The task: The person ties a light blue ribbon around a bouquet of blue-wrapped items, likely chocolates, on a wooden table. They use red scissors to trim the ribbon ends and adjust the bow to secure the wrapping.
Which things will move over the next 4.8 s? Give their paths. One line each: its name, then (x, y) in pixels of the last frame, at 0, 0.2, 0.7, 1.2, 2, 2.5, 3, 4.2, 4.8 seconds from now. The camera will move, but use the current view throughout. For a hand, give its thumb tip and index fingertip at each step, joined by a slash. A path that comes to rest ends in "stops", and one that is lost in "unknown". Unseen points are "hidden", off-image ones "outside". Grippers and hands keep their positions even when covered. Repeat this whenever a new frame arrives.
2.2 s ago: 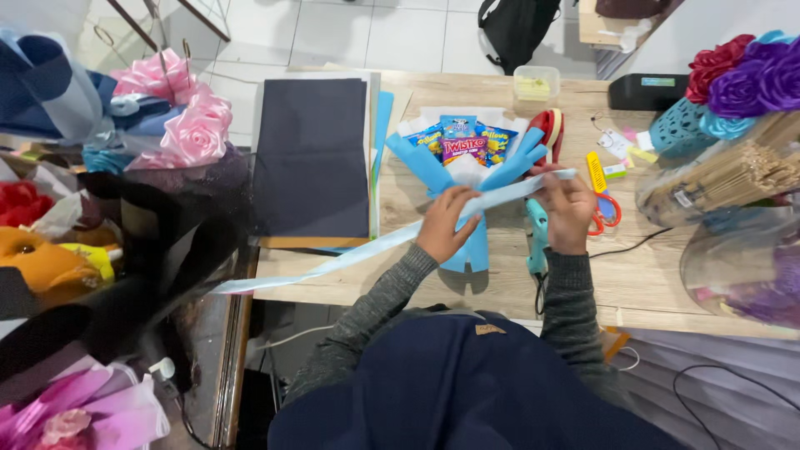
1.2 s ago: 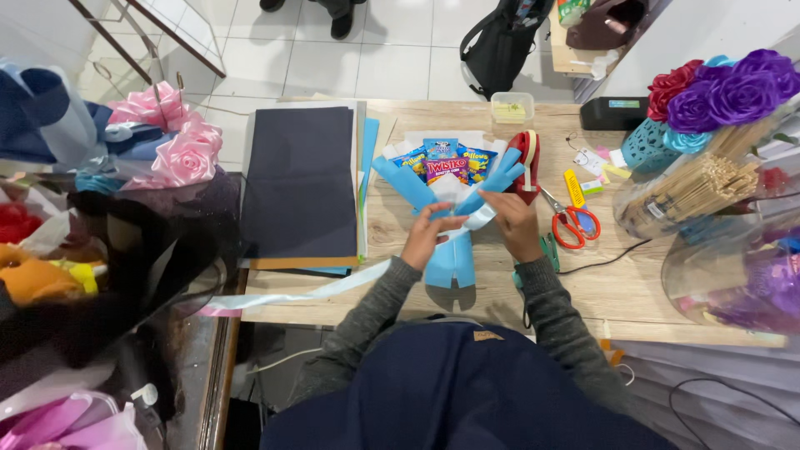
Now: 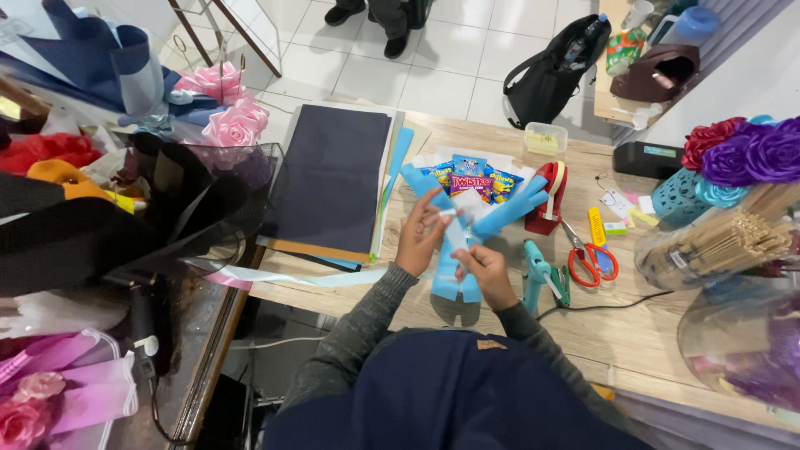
light blue satin ribbon: (456, 238) (460, 248) (465, 247) (465, 240) (458, 220) (460, 206) (455, 168) (483, 254) (479, 240)
left hand: (445, 218)/(436, 187) (435, 218)/(428, 192) (442, 249)/(454, 223) (458, 244)/(471, 221) (449, 192)/(459, 171) (456, 195)/(462, 172) (457, 75)/(464, 65) (457, 267)/(460, 222) (457, 266)/(445, 266)
right hand: (457, 250)/(458, 262) (450, 265)/(463, 260) (482, 235)/(482, 232) (475, 230)/(471, 233) (480, 225)/(491, 199) (456, 219)/(456, 216) (455, 164)/(452, 153) (505, 269)/(508, 280) (489, 216)/(494, 214)

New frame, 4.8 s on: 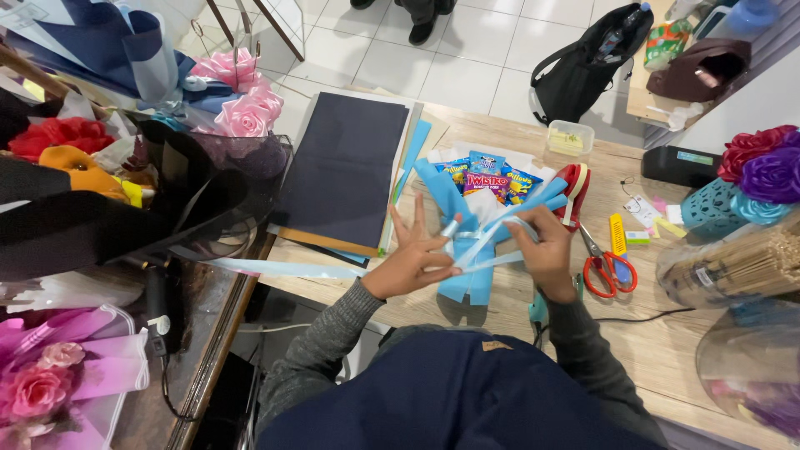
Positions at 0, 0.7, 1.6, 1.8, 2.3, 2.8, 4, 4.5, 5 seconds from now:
light blue satin ribbon: (490, 245) (444, 254) (458, 243) (460, 243) (486, 253) (501, 265) (460, 263) (468, 228) (452, 239)
left hand: (465, 271)/(453, 270) (442, 207)/(448, 218) (441, 167)/(447, 179) (437, 169)/(422, 137) (448, 196)/(401, 144) (450, 213)/(400, 154) (430, 277)/(464, 236) (461, 260)/(461, 165) (428, 218)/(400, 127)
right hand: (502, 221)/(507, 219) (445, 270)/(436, 269) (466, 254)/(460, 252) (472, 267)/(467, 265) (512, 268)/(503, 276) (530, 282)/(528, 288) (492, 227)/(496, 224) (485, 258)/(476, 243) (483, 283)/(469, 271)

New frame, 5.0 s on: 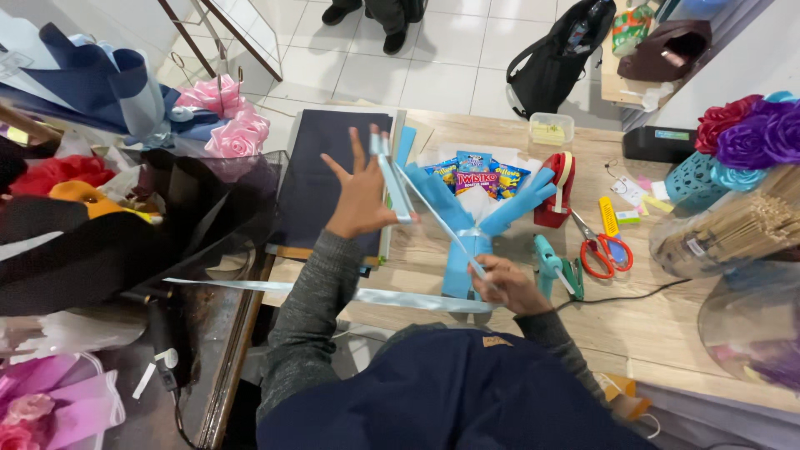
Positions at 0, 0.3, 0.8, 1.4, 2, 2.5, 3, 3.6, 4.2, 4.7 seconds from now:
light blue satin ribbon: (450, 238) (474, 225) (489, 232) (490, 199) (476, 195) (466, 188) (452, 182) (453, 182) (454, 182) (462, 184)
red-handled scissors: (600, 247) (600, 247) (600, 247) (596, 245) (623, 250) (484, 293) (464, 266) (465, 251) (463, 244) (470, 260)
left hand: (425, 220)/(388, 134) (412, 222)/(374, 134) (474, 232)/(500, 197) (463, 178)/(508, 194) (475, 169)/(512, 189) (438, 150)/(503, 175) (416, 140)/(488, 175) (409, 152)/(489, 183) (414, 156)/(498, 183) (422, 158)/(492, 174)
right hand: (485, 278)/(470, 267) (491, 259)/(491, 248) (513, 231)/(541, 219) (599, 256)/(602, 245) (619, 253)/(630, 236) (471, 304)/(474, 273) (442, 266)/(446, 243) (448, 250)/(450, 241) (450, 245)/(449, 240) (455, 269)/(463, 256)

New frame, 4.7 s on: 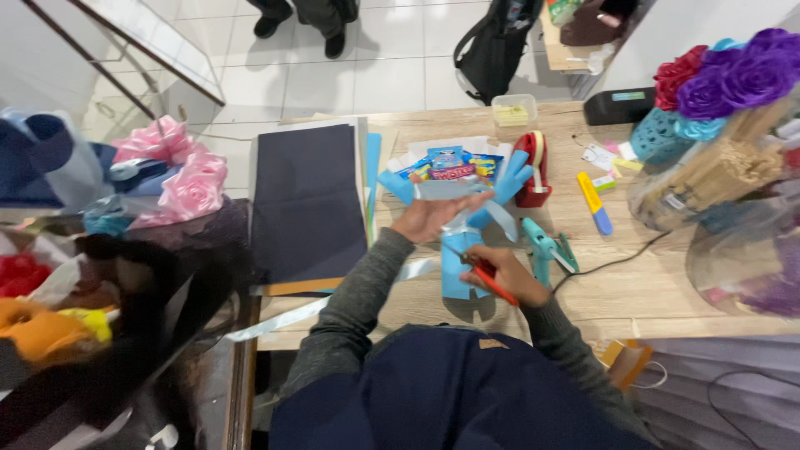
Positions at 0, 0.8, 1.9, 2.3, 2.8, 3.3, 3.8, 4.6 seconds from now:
light blue satin ribbon: (450, 191) (472, 220) (465, 242) (459, 230) (478, 229) (482, 222) (473, 213) (466, 217)
red-handled scissors: (479, 270) (607, 256) stops
left hand: (404, 172)/(478, 174) (449, 252)/(490, 193) (469, 308)/(489, 206) (458, 295)/(478, 198) (497, 301)/(501, 189) (493, 272)/(488, 195) (474, 237)/(468, 193) (484, 274)/(472, 179)
right hand: (461, 278)/(465, 263) (583, 227)/(595, 223) (488, 236)/(505, 181) (500, 213)/(490, 209) (496, 213)/(494, 207) (486, 238)/(476, 234) (473, 231)/(478, 219) (499, 243)/(493, 233)

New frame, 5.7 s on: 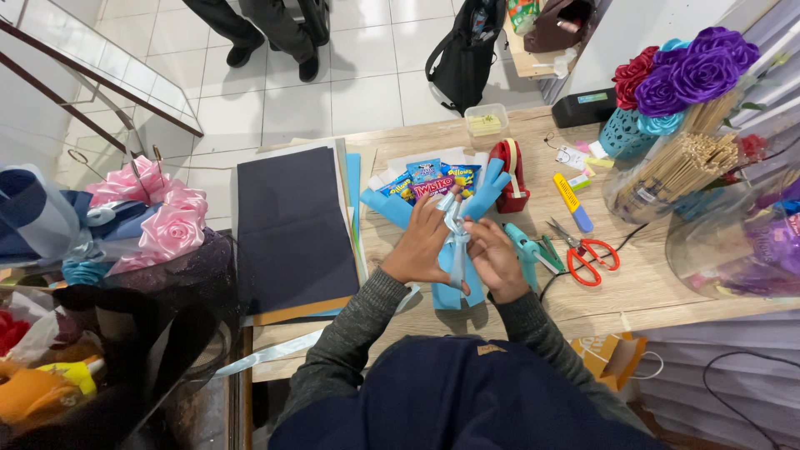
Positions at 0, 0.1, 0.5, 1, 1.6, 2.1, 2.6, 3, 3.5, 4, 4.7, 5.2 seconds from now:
left hand: (468, 293)/(468, 201) (469, 293)/(465, 199) (473, 289)/(464, 197) (473, 292)/(467, 203) (469, 276)/(460, 203) (479, 304)/(464, 218) (472, 308)/(469, 212) (470, 306)/(461, 208) (470, 306)/(461, 212) (462, 294)/(454, 208) (475, 288)/(466, 217) (471, 282)/(457, 209)
right hand: (464, 224)/(476, 220) (464, 228)/(478, 218) (462, 248)/(477, 217) (469, 234)/(483, 214) (466, 237)/(484, 216) (457, 237)/(457, 228) (444, 256)/(438, 236) (453, 243)/(448, 235) (455, 236)/(453, 231) (458, 240)/(455, 217) (468, 227)/(471, 224) (452, 250)/(454, 228)

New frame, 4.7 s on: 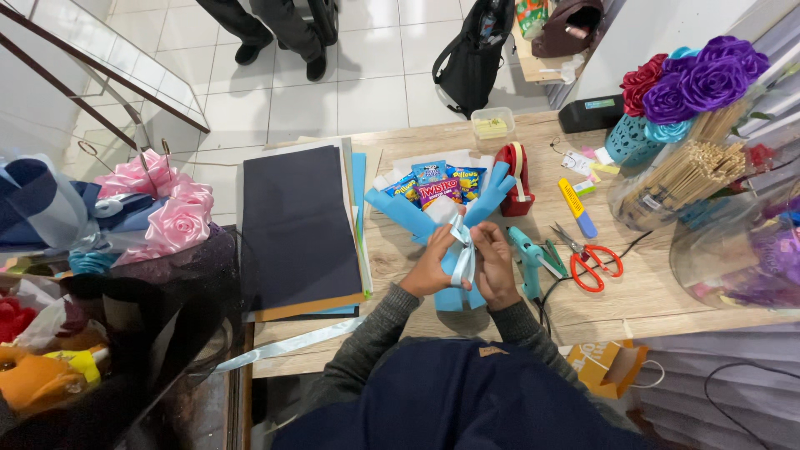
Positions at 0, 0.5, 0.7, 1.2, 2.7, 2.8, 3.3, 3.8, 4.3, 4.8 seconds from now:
light blue satin ribbon: (462, 245) (454, 245) (462, 244) (453, 241) (451, 251) (450, 251) (451, 251) (452, 242) (445, 248) (443, 249)
left hand: (479, 291)/(472, 220) (475, 285)/(464, 212) (480, 291)/(471, 217) (461, 244)/(463, 215) (474, 323)/(464, 234) (473, 320)/(462, 234) (476, 314)/(466, 230) (477, 296)/(461, 217) (469, 299)/(444, 208) (470, 298)/(445, 220)
right hand: (474, 230)/(477, 227) (457, 253)/(460, 231) (474, 234)/(474, 232) (465, 246)/(464, 234) (457, 245)/(461, 233) (462, 244)/(467, 231) (459, 251)/(458, 235) (458, 258)/(464, 236) (482, 238)/(479, 237) (451, 251)/(450, 250)

